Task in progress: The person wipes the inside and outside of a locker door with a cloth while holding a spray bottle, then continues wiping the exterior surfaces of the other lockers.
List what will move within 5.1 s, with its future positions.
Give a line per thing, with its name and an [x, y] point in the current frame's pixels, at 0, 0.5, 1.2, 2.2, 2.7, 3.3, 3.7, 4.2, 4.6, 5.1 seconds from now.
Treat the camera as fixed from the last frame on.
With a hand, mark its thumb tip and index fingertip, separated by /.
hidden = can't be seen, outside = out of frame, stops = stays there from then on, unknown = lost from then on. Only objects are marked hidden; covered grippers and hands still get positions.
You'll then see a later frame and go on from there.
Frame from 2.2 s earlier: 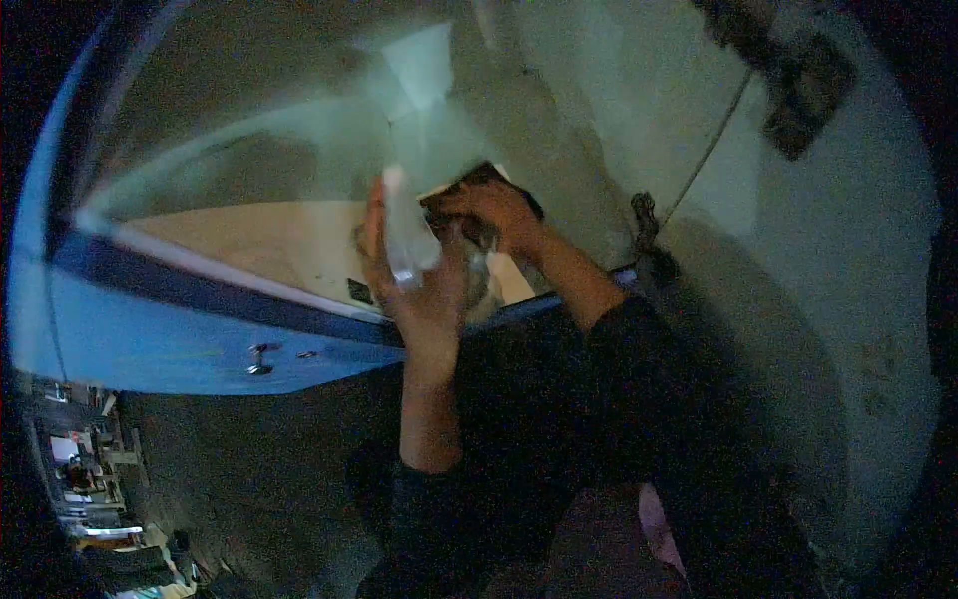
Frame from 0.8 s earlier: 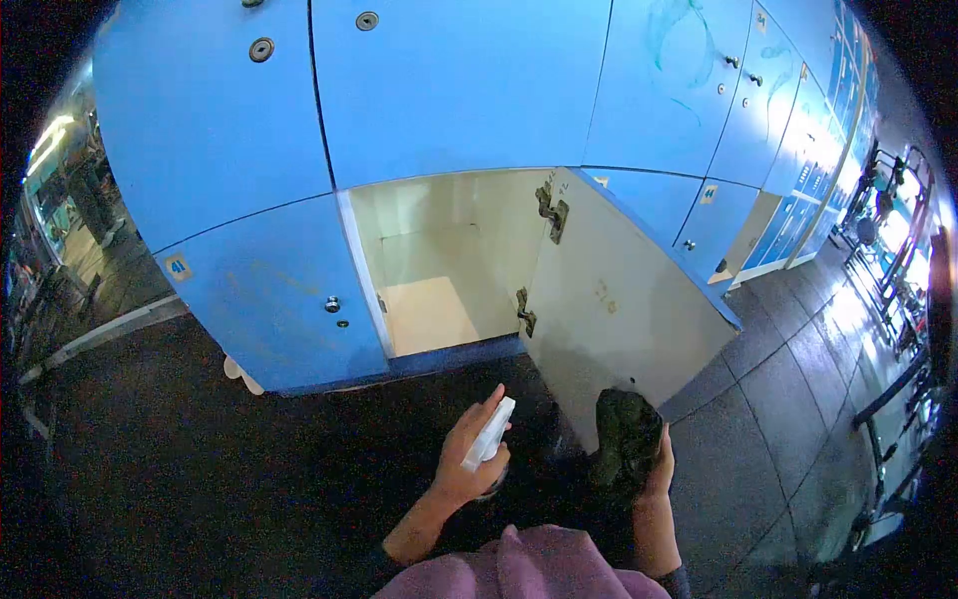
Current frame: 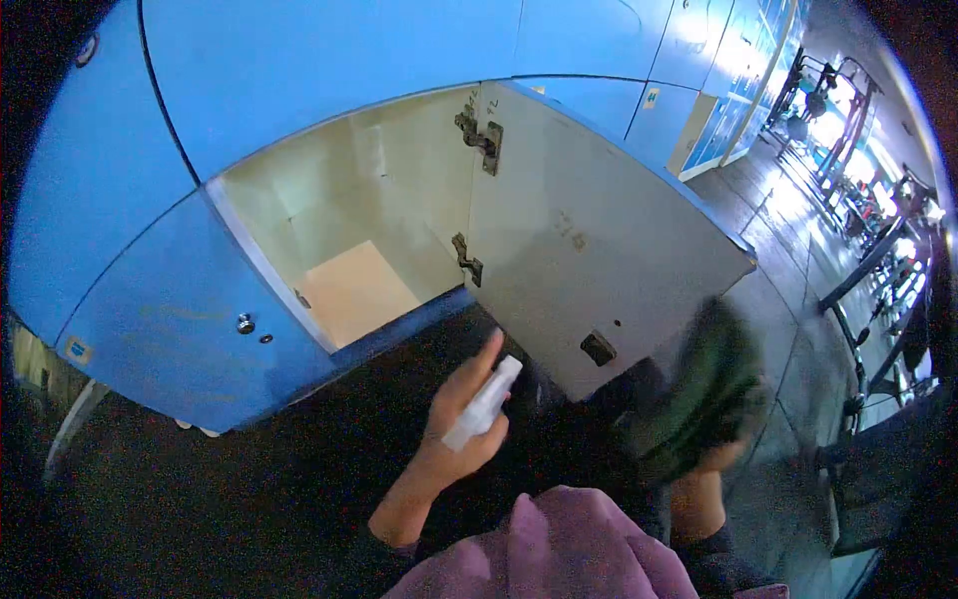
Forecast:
clear spray bottle with white trigger: [481, 410] [398, 388] stops
dark green cloth: [700, 392] [637, 226] [547, 279] [540, 209] [500, 264] [505, 303] [524, 287] [553, 286] [541, 233] [578, 183]
left hand: [493, 409]/[492, 334] [408, 388]/[389, 330] [396, 386]/[375, 333] [404, 383]/[392, 344] stops
right hand: [751, 392]/[715, 346] [594, 270]/[585, 201] [525, 299]/[504, 261] [516, 231]/[503, 181] [484, 291]/[467, 246] [483, 319]/[476, 277] [504, 307]/[495, 267] [534, 301]/[522, 263] [520, 250]/[506, 201] [550, 207]/[533, 149]

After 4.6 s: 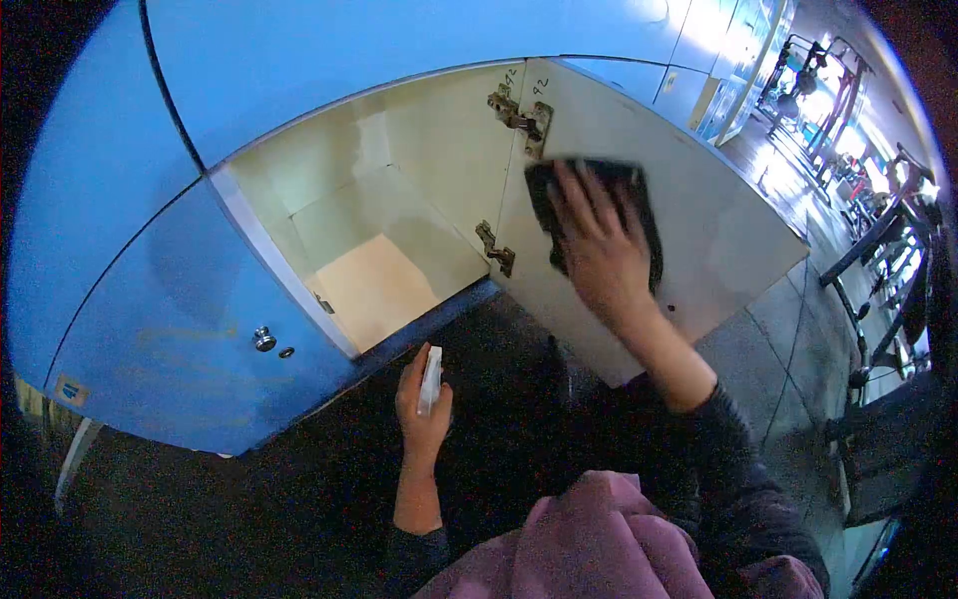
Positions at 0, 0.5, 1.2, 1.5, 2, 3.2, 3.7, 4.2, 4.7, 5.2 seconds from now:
dark green cloth: [594, 222] [641, 171] [642, 145] [633, 134] [736, 221] [626, 131] [724, 201] [628, 137] [720, 250] [613, 234]
right hand: [571, 240]/[556, 188] [609, 195]/[596, 134] [593, 143]/[603, 82] [594, 135]/[596, 75] [697, 194]/[730, 148] [585, 122]/[578, 66] [697, 209]/[704, 144] [589, 139]/[579, 81] [683, 261]/[682, 209] [584, 254]/[571, 201]

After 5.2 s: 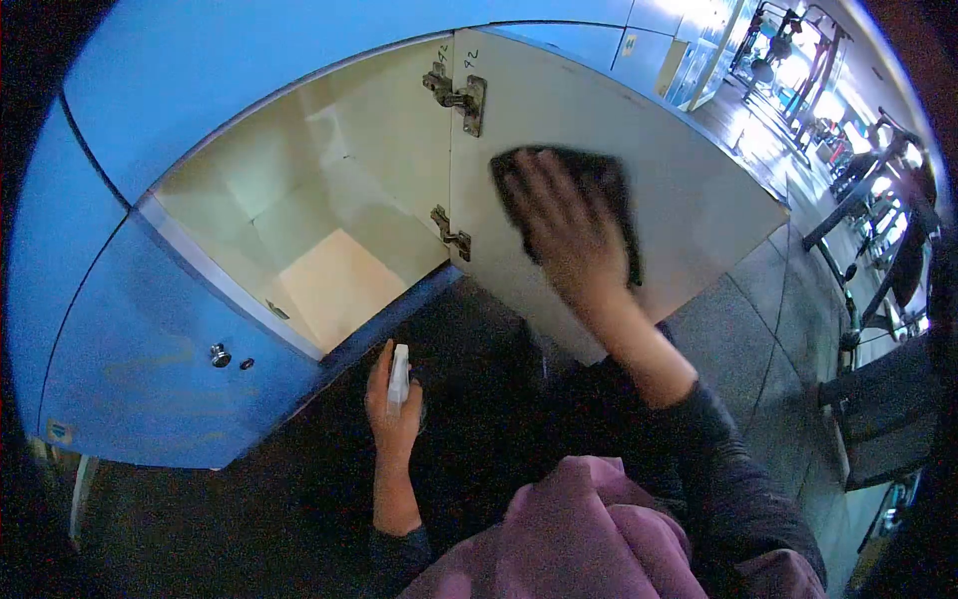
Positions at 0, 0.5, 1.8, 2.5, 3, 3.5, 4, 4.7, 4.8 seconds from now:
dark green cloth: [566, 210] [510, 284] [558, 173] [508, 299] [508, 300] [499, 289] [557, 334] [562, 217] [591, 219]
right hand: [536, 233]/[516, 178] [496, 298]/[476, 264] [518, 186]/[507, 129] [496, 308]/[472, 282] [492, 311]/[475, 283] [474, 304]/[464, 267] [545, 349]/[522, 321] [573, 235]/[541, 181] [590, 243]/[566, 183]

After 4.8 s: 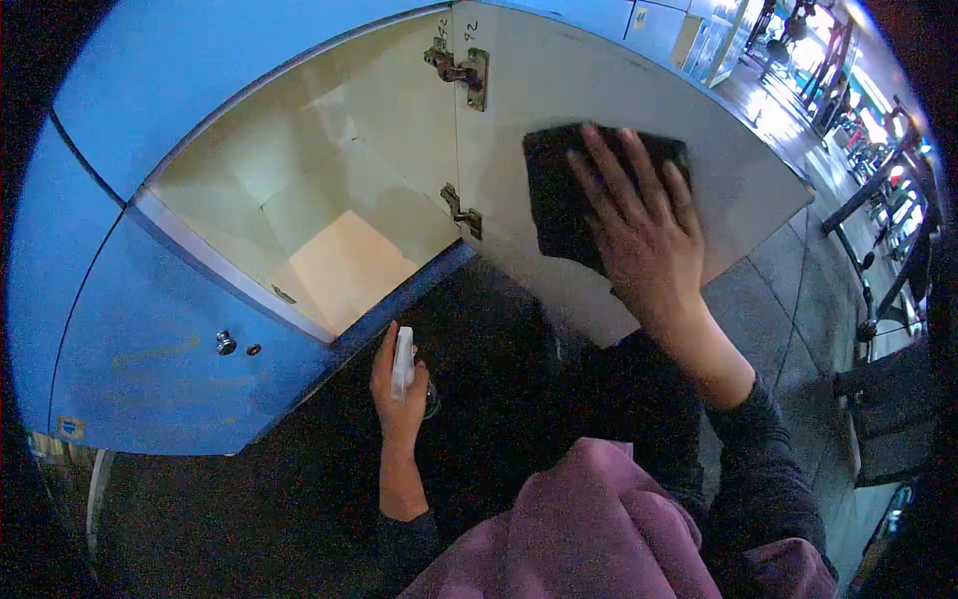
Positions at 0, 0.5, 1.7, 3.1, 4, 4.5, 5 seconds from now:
clear spray bottle with white trigger: [407, 370] [410, 370] [309, 399] [396, 369] [388, 366] stops
dark green cloth: [602, 195] [726, 256] hidden [452, 54] [399, 186] [449, 230] [360, 80]
blue locker door number 42: [606, 172] [606, 172] hidden [332, 182] stops
left hand: [419, 368]/[396, 328] [421, 367]/[398, 325] [315, 391]/[279, 369] [405, 363]/[364, 323] [397, 358]/[351, 323] stops
right hand: [601, 220]/[574, 157] [735, 265]/[738, 227] unknown

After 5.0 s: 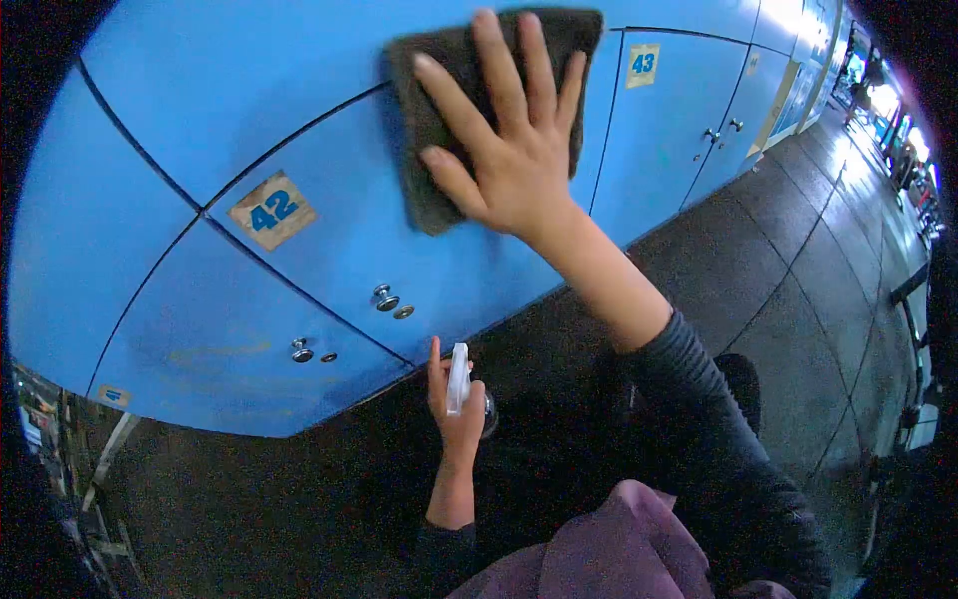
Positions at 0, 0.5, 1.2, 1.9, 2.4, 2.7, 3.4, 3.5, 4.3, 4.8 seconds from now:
clear spray bottle with white trigger: [464, 388] [443, 397] [450, 394] [455, 394] [462, 393] [468, 397] [546, 471] [583, 518] outside [594, 279]
dark green cloth: [486, 112] [481, 307] [516, 86] [555, 159] [531, 249] [602, 374] [764, 478] [800, 484] [884, 283] [720, 159]
left hand: [472, 382]/[436, 340] [451, 386]/[427, 366] [457, 383]/[430, 360] [463, 384]/[434, 358] [468, 384]/[441, 358] [474, 384]/[458, 360] [562, 454]/[554, 432] [602, 490]/[600, 471] outside/[506, 510] [633, 285]/[606, 224]
right hand: [419, 155]/[408, 73] [477, 332]/[436, 334] [461, 114]/[484, 33] [491, 193]/[521, 113] [513, 282]/[488, 264] [608, 362]/[604, 343] [802, 450]/[782, 434] [838, 460]/[823, 439] unknown

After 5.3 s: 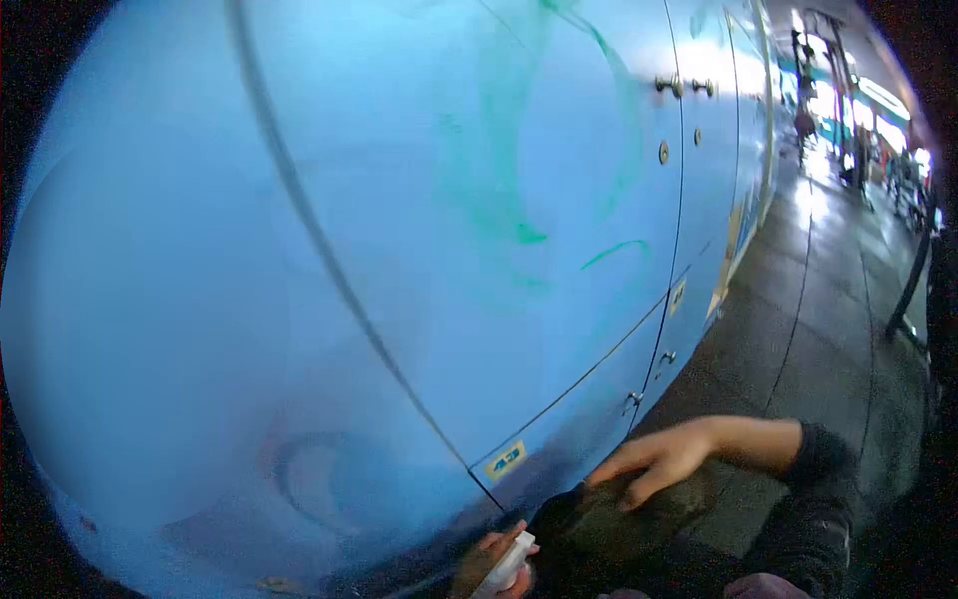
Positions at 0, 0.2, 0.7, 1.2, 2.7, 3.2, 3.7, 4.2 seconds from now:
clear spray bottle with white trigger: [509, 566] outside outside outside [545, 583] [645, 470] [593, 544] outside
dark green cloth: [636, 517] [697, 533] [718, 524] [705, 548] [747, 111] [708, 109] [710, 121] [708, 127]
left hand: [533, 558]/[518, 524] [506, 587]/[485, 561] outside [710, 583]/[700, 566] [571, 554]/[481, 513] [655, 441]/[573, 424] [604, 524]/[549, 494] [622, 594]/[508, 581]
right hand: [620, 509]/[579, 495] [692, 513]/[662, 498] [731, 482]/[700, 495] [714, 501]/[683, 523] [712, 116]/[731, 65] [659, 84]/[681, 77] [663, 85]/[679, 74] [667, 82]/[673, 67]

